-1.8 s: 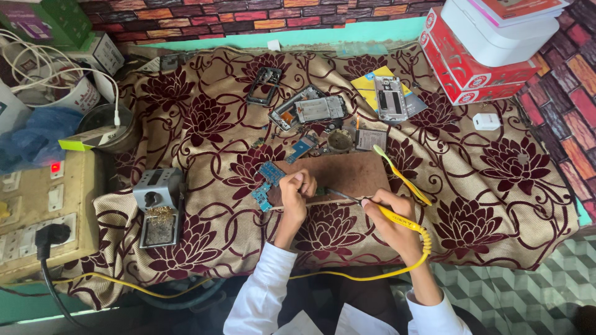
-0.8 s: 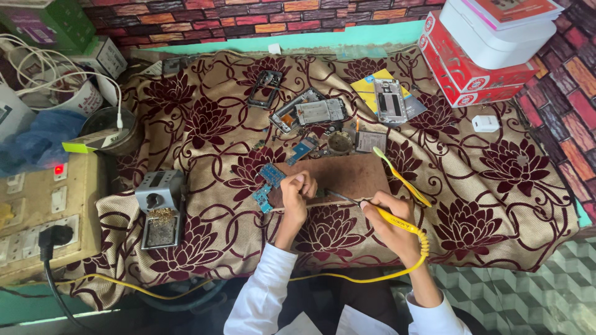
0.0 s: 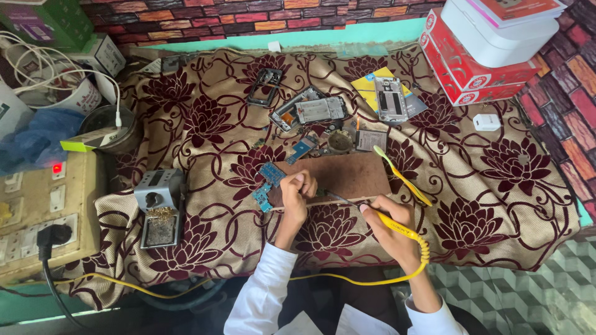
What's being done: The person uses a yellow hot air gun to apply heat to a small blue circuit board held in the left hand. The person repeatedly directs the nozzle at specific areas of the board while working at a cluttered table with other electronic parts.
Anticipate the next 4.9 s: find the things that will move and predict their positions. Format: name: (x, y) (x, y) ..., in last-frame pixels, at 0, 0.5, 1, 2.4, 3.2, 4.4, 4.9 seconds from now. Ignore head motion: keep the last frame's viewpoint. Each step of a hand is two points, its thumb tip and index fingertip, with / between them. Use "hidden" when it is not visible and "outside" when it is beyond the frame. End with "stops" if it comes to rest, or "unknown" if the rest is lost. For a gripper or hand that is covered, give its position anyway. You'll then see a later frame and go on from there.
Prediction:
yellow soldering iron: (380, 218) (365, 229) (358, 232) (349, 253) (349, 256) (346, 252) (353, 253)
right hand: (364, 207)/(372, 217) (347, 216)/(361, 227) (344, 219)/(355, 230) (337, 237)/(346, 246) (339, 243)/(342, 241) (335, 237)/(341, 242) (339, 237)/(344, 238)

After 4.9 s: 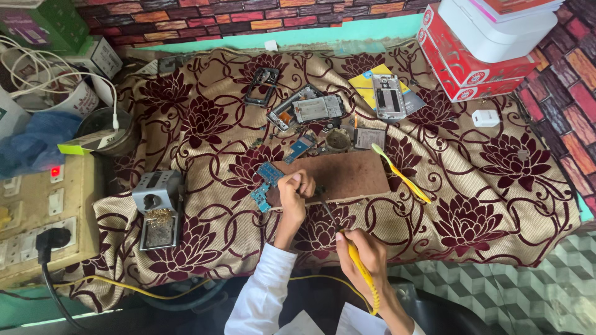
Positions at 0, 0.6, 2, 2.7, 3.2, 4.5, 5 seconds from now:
yellow soldering iron: (352, 251) (352, 252) (354, 253) (353, 252) (371, 232) (370, 201) (372, 211)
right hand: (339, 235)/(343, 236) (340, 237)/(345, 238) (341, 237)/(347, 241) (341, 236)/(349, 245) (352, 216)/(363, 230) (351, 189)/(367, 201) (356, 200)/(368, 213)

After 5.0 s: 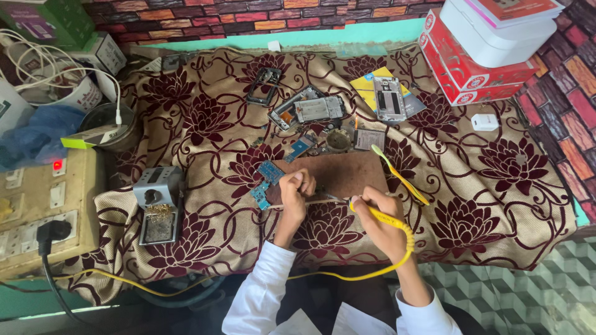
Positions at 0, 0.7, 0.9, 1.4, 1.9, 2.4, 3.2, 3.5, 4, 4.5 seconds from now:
yellow soldering iron: (371, 211) (377, 228) (373, 228) (371, 228) (370, 216) (363, 192) (357, 192) (372, 203) (368, 221) (369, 222)
right hand: (355, 200)/(366, 213) (363, 213)/(372, 227) (358, 213)/(369, 226) (356, 213)/(367, 228) (356, 203)/(365, 216) (344, 184)/(358, 190) (340, 180)/(351, 186) (354, 189)/(368, 203) (352, 206)/(364, 216) (353, 208)/(367, 221)

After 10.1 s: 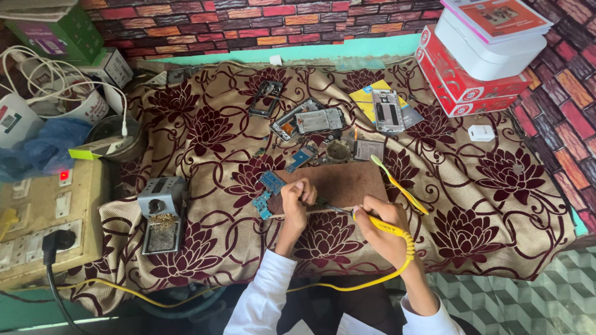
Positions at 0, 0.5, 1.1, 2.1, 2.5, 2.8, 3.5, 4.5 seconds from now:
right hand: (357, 209)/(370, 220) (356, 209)/(369, 220) (355, 210)/(366, 222) (352, 206)/(366, 216) (352, 205)/(365, 215) (351, 205)/(366, 215) (351, 206)/(365, 216) (343, 213)/(357, 217)

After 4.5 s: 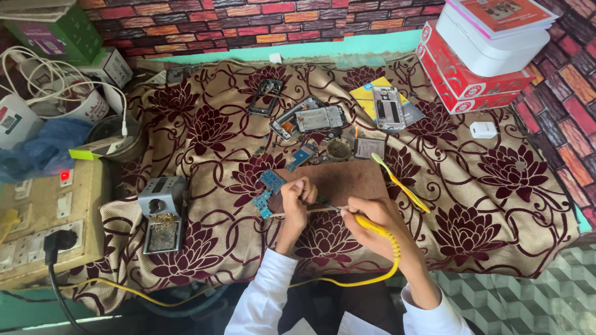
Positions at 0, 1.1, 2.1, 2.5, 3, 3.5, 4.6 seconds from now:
yellow soldering iron: (363, 221) (363, 214) (355, 193) (354, 198) (361, 189) (359, 197) (368, 199)
right hand: (343, 212)/(357, 217) (345, 211)/(362, 213) (337, 188)/(352, 193) (335, 198)/(350, 195) (343, 183)/(360, 190) (340, 197)/(354, 195) (348, 200)/(365, 202)

